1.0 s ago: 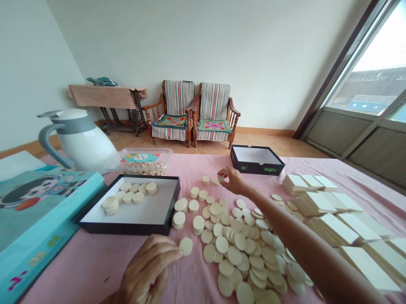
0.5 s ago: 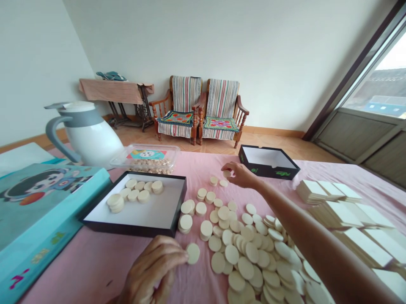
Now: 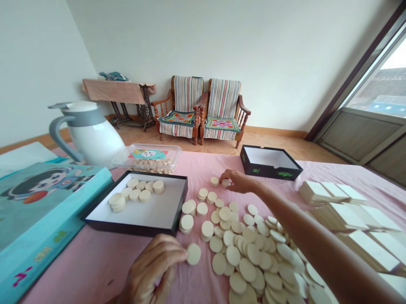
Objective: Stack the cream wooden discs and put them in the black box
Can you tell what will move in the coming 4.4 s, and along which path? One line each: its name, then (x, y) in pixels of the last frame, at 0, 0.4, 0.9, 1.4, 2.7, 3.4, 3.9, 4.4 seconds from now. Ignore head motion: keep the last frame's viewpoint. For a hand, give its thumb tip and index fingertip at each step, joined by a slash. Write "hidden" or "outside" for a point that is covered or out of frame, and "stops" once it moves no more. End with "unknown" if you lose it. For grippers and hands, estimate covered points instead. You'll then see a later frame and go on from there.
cream wooden disc: hidden hidden (234, 205) (240, 201) (251, 204) (250, 205) (226, 179) (224, 181)
right hand: (229, 187)/(221, 184) (222, 185)/(223, 183) (246, 206)/(233, 204) (245, 201)/(236, 195) (254, 208)/(248, 205) (255, 209)/(248, 206) (225, 181)/(226, 179) (222, 186)/(221, 177)

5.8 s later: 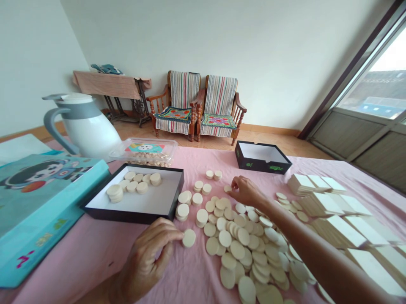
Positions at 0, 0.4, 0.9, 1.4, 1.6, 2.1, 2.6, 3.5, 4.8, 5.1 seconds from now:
cream wooden disc: (228, 188) (225, 201) (231, 189) (229, 187) (228, 188) (229, 178) (229, 179) hidden hidden hidden
cream wooden disc: hidden hidden hidden hidden hidden hidden hidden hidden (238, 195) (233, 177)
right hand: (231, 190)/(233, 188) (229, 207)/(220, 201) (235, 194)/(227, 189) (228, 190)/(228, 187) (228, 192)/(227, 185) (230, 180)/(227, 172) (239, 195)/(231, 191) (230, 180)/(228, 177) (241, 198)/(236, 194) (235, 179)/(232, 176)

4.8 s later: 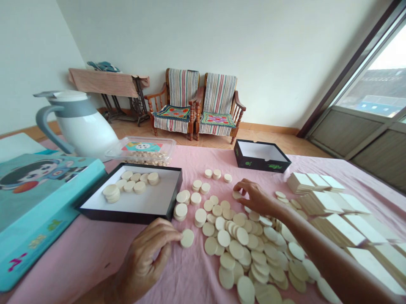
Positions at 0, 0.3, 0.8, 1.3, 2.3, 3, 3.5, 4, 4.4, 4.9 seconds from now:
cream wooden disc: (237, 194) (232, 176) (228, 177) (227, 176) (227, 176) (227, 176) hidden hidden hidden hidden
cream wooden disc: (225, 205) (225, 205) (225, 205) (225, 205) (226, 204) (231, 184) (229, 175) (228, 175) (228, 175) hidden
cream wooden disc: (214, 200) (214, 200) (214, 200) (214, 200) (214, 200) (214, 200) (214, 200) (214, 198) (220, 198) (228, 180)
right hand: (240, 197)/(234, 193) (234, 178)/(231, 174) (228, 180)/(226, 172) (226, 181)/(223, 172) (236, 207)/(218, 206) (234, 188)/(230, 184) (227, 178)/(228, 175) (220, 198)/(213, 195) (229, 202)/(218, 197) (230, 185)/(226, 180)

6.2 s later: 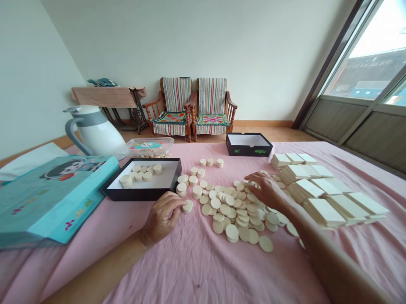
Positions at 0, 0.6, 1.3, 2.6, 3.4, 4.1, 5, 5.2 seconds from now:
cream wooden disc: hidden hidden (229, 188) (203, 184) (210, 175) (209, 174) hidden hidden
cream wooden disc: hidden hidden hidden hidden hidden (214, 185) (208, 173) (208, 173)
left hand: (179, 207)/(188, 207) (181, 208)/(189, 208) (181, 209)/(189, 210) (178, 212)/(186, 214) stops
right hand: (249, 186)/(244, 181) (234, 205)/(227, 197) (230, 193)/(226, 184) (205, 187)/(202, 183) (214, 177)/(208, 174) (218, 187)/(212, 185) (216, 176)/(205, 170) (222, 181)/(214, 179)

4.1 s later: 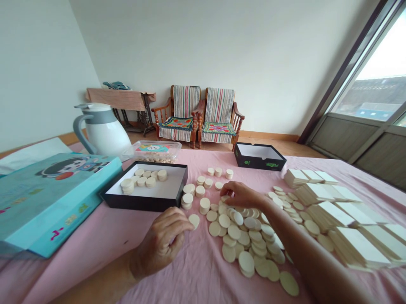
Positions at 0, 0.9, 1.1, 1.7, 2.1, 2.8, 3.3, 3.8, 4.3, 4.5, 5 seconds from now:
cream wooden disc: (225, 198) (218, 184) stops
cream wooden disc: hidden hidden hidden hidden (230, 207) (232, 192) (227, 196) (229, 192) hidden hidden hidden
right hand: (229, 201)/(222, 197) (227, 187)/(214, 180) (234, 194)/(225, 191) (241, 203)/(232, 202) (240, 211)/(226, 208) (232, 191)/(233, 190) (231, 198)/(224, 194) (233, 197)/(225, 189) (231, 205)/(222, 201) (227, 207)/(220, 203) (230, 203)/(220, 199)

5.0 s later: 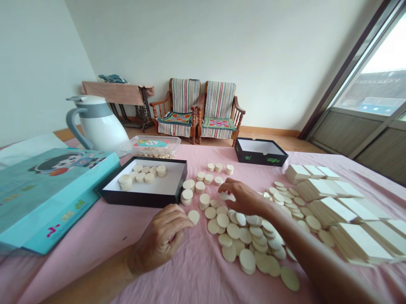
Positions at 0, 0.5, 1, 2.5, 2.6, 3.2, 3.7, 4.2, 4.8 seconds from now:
cream wooden disc: (224, 195) (232, 187) hidden (233, 186) (232, 186) (230, 180) stops
right hand: (230, 199)/(220, 195) (238, 191)/(230, 186) (219, 203)/(211, 199) (236, 189)/(233, 185) (235, 190)/(232, 184) (232, 185)/(226, 175) (233, 186)/(226, 175) (226, 207)/(219, 203) (226, 200)/(224, 194)

